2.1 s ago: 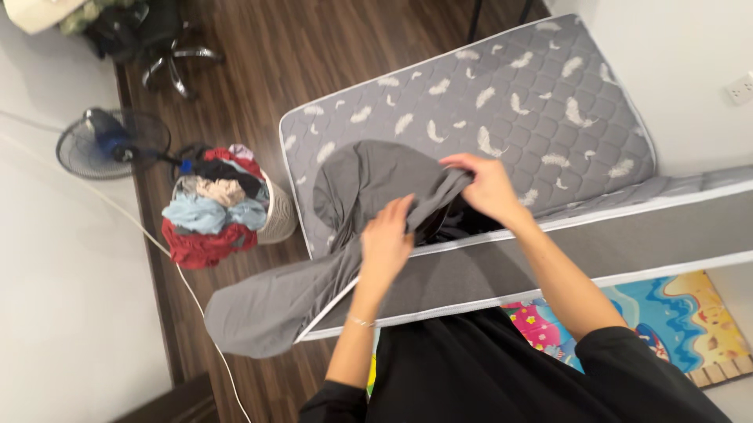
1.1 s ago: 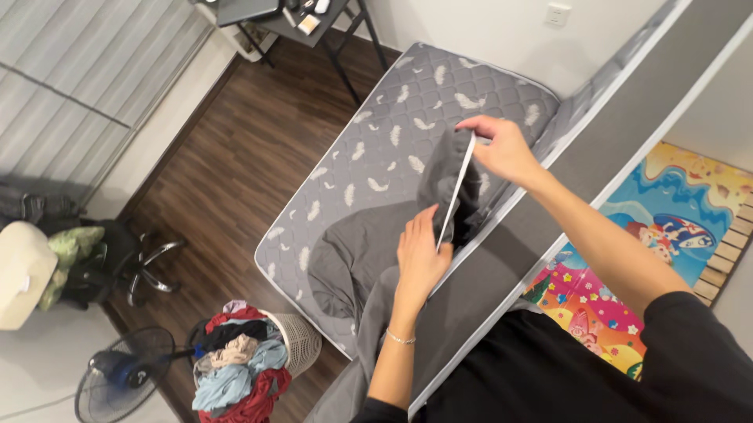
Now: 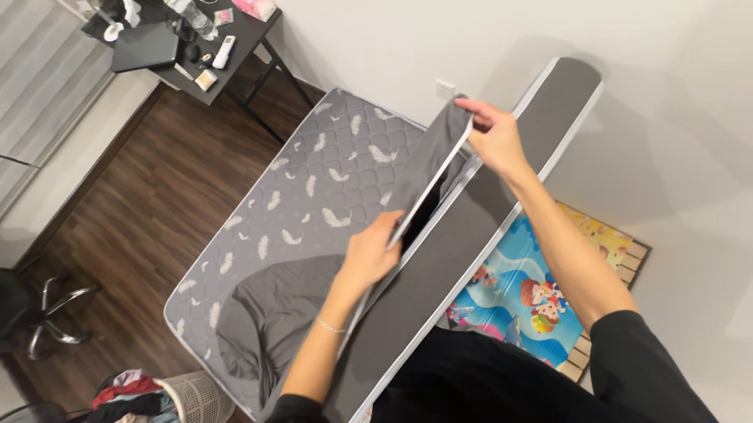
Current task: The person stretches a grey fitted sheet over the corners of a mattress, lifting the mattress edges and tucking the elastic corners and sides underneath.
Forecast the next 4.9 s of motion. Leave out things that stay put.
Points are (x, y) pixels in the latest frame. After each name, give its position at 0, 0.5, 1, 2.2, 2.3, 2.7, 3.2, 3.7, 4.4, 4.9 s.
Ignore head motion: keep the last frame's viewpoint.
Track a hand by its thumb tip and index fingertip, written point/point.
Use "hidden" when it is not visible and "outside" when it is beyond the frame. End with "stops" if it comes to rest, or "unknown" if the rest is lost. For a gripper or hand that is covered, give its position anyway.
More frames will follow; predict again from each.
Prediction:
grey fitted sheet: (312, 300) (335, 206) (421, 163) (495, 142) (490, 140) (483, 140) (456, 152) (448, 155) (372, 244) (332, 317)
grey feather-patterned folding mattress: (371, 241) (371, 241) (371, 241) (427, 105) (428, 107) (422, 106) (411, 121) (401, 135) (371, 186) (347, 266)
left hand: (393, 235)/(398, 212) (467, 98)/(464, 94) (472, 71)/(465, 60) (537, 46)/(535, 43) (533, 52)/(527, 50) (529, 50)/(520, 58) (526, 68)/(525, 71) (471, 62)/(464, 63) (374, 306)/(371, 322) (367, 318)/(372, 319)
right hand: (461, 126)/(459, 105) outside (548, 44)/(536, 38) (579, 61)/(569, 72) (582, 61)/(572, 70) (575, 61)/(565, 71) (567, 89)/(556, 95) (544, 77)/(531, 85) (525, 59)/(506, 68) (478, 159)/(450, 172)

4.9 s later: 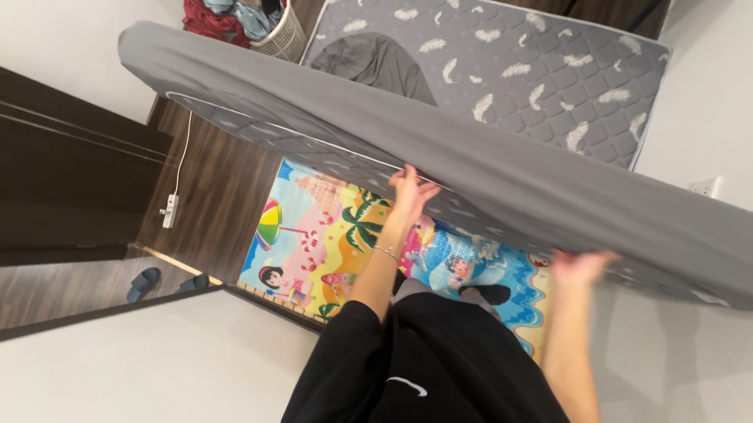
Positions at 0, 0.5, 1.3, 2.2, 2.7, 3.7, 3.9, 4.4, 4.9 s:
grey fitted sheet: (400, 129) (369, 129) (337, 98) (294, 85) (304, 91) (319, 113) (337, 114) (408, 141) (482, 155)
grey feather-patterned folding mattress: (453, 129) (424, 131) (391, 98) (340, 81) (354, 89) (362, 108) (379, 103) (416, 139) (477, 137)
left hand: (408, 163)/(406, 170) (339, 155)/(354, 156) (256, 104)/(270, 99) (189, 85)/(200, 90) (184, 80)/(195, 79) (173, 72)/(176, 78) (225, 105)/(227, 113) (388, 168)/(388, 156) (424, 164)/(382, 148)
right hand: (619, 247)/(592, 218) (518, 198)/(501, 185) (510, 198)/(506, 174) (368, 154)/(368, 135) (356, 143)/(350, 140) (353, 158)/(372, 155) (358, 163)/(383, 160) (388, 184)/(406, 176) (571, 278)/(584, 278)

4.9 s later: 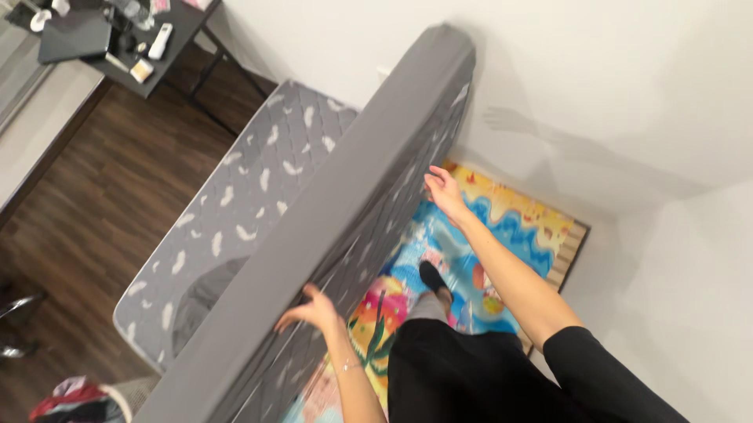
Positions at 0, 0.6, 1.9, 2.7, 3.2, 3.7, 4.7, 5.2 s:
grey fitted sheet: (312, 229) (320, 218) (300, 264) (237, 318) (219, 348) (169, 406) outside outside
grey feather-patterned folding mattress: (300, 229) (301, 201) (306, 222) (267, 271) (242, 298) (198, 346) (135, 376) outside
left hand: (306, 284)/(279, 325) (379, 198)/(381, 197) (343, 194)/(345, 210) (284, 407)/(274, 409) outside outside outside outside
right hand: (429, 177)/(431, 168) (439, 82)/(443, 91) (441, 75)/(425, 94) (298, 255)/(304, 241) (224, 385)/(230, 377) outside outside outside

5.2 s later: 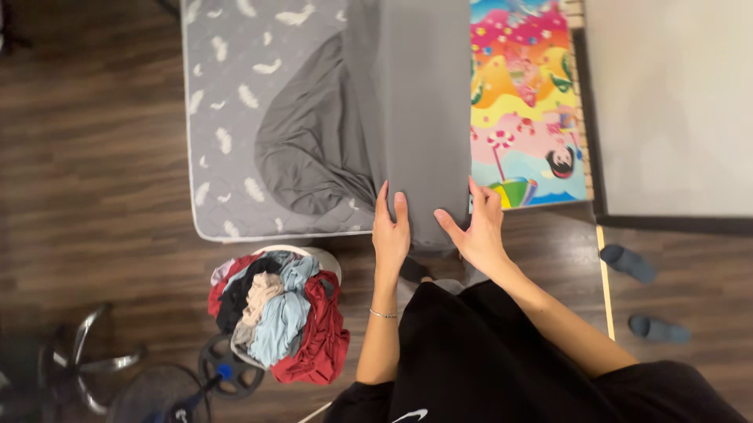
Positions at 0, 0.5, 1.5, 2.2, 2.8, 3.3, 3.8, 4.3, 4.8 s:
grey fitted sheet: (382, 123) (445, 103) (519, 154) (505, 193) (501, 192) (503, 175) (503, 166) (491, 157) (483, 120)
grey feather-patterned folding mattress: (341, 106) (395, 80) (482, 159) (466, 198) (462, 196) (460, 183) (387, 80) stops
left hand: (398, 195)/(385, 183) (481, 210)/(466, 195) (544, 202)/(525, 215) (477, 222)/(476, 233) (463, 231)/(463, 234) (478, 214)/(487, 216) (492, 213)/(491, 222) (489, 191)/(488, 202) (468, 217)/(471, 216)
right hand: (438, 219)/(473, 179) (558, 206)/(561, 212) (647, 178)/(626, 178) (597, 207)/(579, 206) (569, 198)/(553, 196) (589, 180)/(569, 183) (582, 208)/(575, 219) (517, 202)/(515, 199) (492, 223)/(497, 221)

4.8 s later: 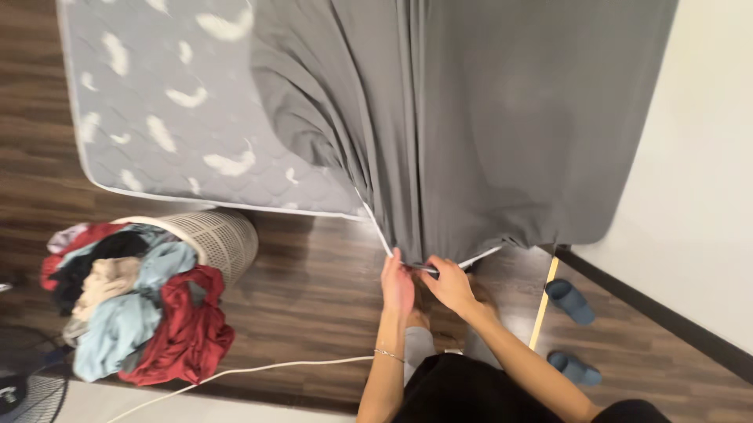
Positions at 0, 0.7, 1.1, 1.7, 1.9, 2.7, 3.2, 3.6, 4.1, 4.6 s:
grey fitted sheet: (459, 118) (546, 114) (527, 162) (391, 219) (357, 188) (309, 179) (297, 163) (295, 177) (238, 242) (247, 214)
left hand: (396, 254)/(402, 250) (339, 324)/(357, 305) (269, 352)/(294, 349) (137, 362)/(159, 363) (163, 326)/(186, 323) outside outside outside outside outside
right hand: (420, 274)/(429, 269) (424, 340)/(434, 312) (355, 357)/(374, 354) (228, 367)/(243, 359) (178, 340)/(193, 332) (219, 276)/(222, 251) (197, 302)/(210, 288) (182, 316)/(187, 308) (118, 366)/(129, 370) (108, 336)/(146, 344)

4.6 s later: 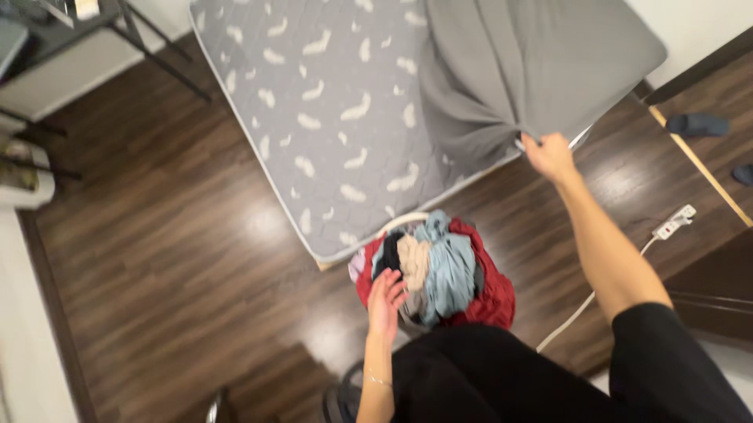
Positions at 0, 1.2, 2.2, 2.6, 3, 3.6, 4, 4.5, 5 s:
grey fitted sheet: (524, 65) (465, 50) (393, 101) (365, 113) (304, 103) (258, 105) (289, 129) (319, 120) (319, 120)
left hand: (384, 278)/(390, 269) (408, 144)/(423, 148) (298, 217)/(315, 214) (270, 195)/(289, 195) (193, 145)/(216, 150) (191, 146)/(205, 151) (216, 179)/(231, 181) (255, 174)/(261, 172) (267, 186)/(269, 182)
right hand: (522, 139)/(535, 150) (447, 157)/(452, 162) (370, 225)/(361, 218) (341, 241)/(335, 231) (318, 209)/(313, 200) (240, 187)/(240, 179) (280, 212)/(280, 207) (285, 199)/(290, 196) (282, 190)/(292, 192)

